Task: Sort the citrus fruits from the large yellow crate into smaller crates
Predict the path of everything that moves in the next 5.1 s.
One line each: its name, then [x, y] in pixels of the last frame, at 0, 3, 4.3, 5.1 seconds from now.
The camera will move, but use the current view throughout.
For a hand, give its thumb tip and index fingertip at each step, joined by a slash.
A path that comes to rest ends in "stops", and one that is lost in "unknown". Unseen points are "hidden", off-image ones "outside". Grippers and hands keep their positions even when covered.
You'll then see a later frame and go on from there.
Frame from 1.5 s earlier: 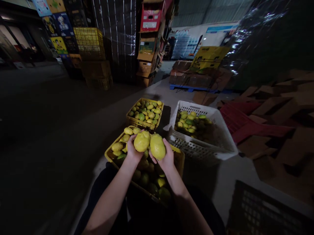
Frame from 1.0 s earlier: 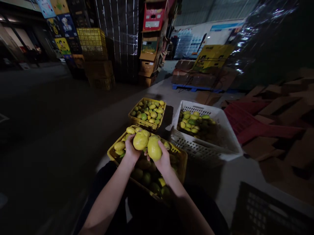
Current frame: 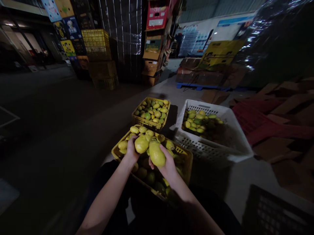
pale yellow lemon: [141, 144] [149, 141] [148, 142] [149, 137]
greenish-yellow lemon: [156, 153] hidden [170, 152] [166, 144]
left hand: [138, 136]/[140, 135] [144, 134]/[150, 132] [145, 134]/[150, 129] [142, 133]/[148, 129]

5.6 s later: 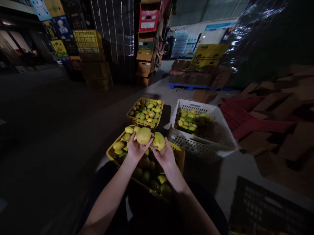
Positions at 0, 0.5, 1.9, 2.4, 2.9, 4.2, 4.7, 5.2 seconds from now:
pale yellow lemon: [143, 136] [141, 145] [134, 141] [133, 137] [133, 137] hidden hidden hidden
greenish-yellow lemon: [159, 141] [163, 150] hidden [150, 111] hidden hidden hidden hidden
left hand: [136, 132]/[143, 129] [138, 133]/[145, 134] [129, 137]/[131, 133] [128, 132]/[130, 131] [127, 131]/[131, 130] [163, 129]/[163, 132] [130, 145]/[125, 150] unknown

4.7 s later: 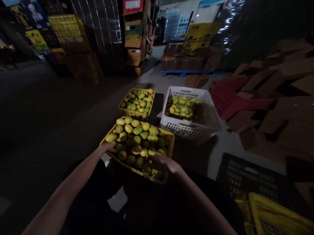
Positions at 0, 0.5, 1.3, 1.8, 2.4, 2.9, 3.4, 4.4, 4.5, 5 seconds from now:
large golden-yellow lemon: hidden hidden [130, 135] [146, 128] [176, 134] [191, 138] [179, 137] [176, 135] stops
right hand: [148, 165]/[149, 165] [150, 161]/[149, 158] [129, 146]/[131, 141] [150, 120]/[146, 122] [182, 129]/[172, 126] [198, 134]/[189, 129] [185, 132]/[176, 128] [182, 131]/[175, 126] stops

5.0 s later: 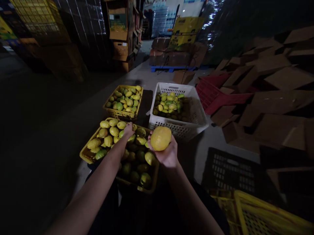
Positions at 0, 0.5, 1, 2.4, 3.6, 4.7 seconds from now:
large golden-yellow lemon: [160, 138] [159, 133] [138, 142] [133, 134] [133, 135] [136, 141]
small yellow lemon: [133, 127] [135, 114] [105, 133] [116, 131] [118, 135] [117, 140]
left hand: [134, 133]/[133, 124] [135, 113]/[133, 115] [102, 122]/[112, 118] [110, 127]/[115, 120] [112, 122]/[120, 121] [129, 147]/[119, 131]
right hand: [165, 133]/[158, 128] [164, 128]/[157, 124] [144, 135]/[137, 134] [137, 127]/[132, 127] [134, 126]/[133, 126] [143, 127]/[135, 133]

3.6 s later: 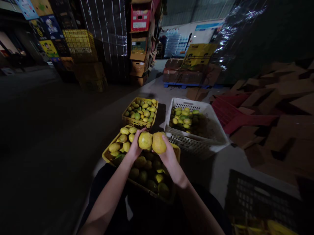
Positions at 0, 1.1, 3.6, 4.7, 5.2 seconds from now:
large golden-yellow lemon: [159, 142] [164, 147] [158, 144] [157, 145] [156, 146]
left hand: [140, 128]/[146, 129] [157, 152]/[147, 137] [143, 135]/[145, 136] [138, 133]/[144, 136] [137, 135]/[145, 137]
right hand: [161, 134]/[159, 134] [171, 136]/[162, 140] [165, 134]/[160, 137] [162, 135]/[159, 137] [160, 135]/[156, 138]

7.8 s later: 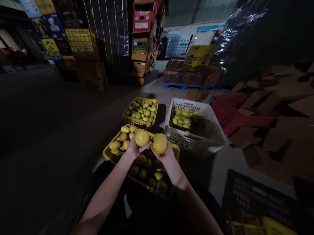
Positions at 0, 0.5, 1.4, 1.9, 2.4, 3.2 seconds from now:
large golden-yellow lemon: [160, 144] [155, 145] [154, 145] [154, 141] [154, 142] [158, 136]
small yellow lemon: [142, 138] [139, 140] [139, 140] [142, 137] [143, 138] [138, 131]
left hand: [136, 131]/[145, 132] [138, 129]/[139, 131] [135, 131]/[141, 132] [139, 130]/[144, 135] [139, 130]/[146, 139] [145, 137]/[135, 127]
right hand: [163, 139]/[160, 137] [159, 137]/[161, 137] [158, 134]/[155, 135] [157, 133]/[154, 135] [159, 133]/[153, 138] [150, 138]/[162, 132]

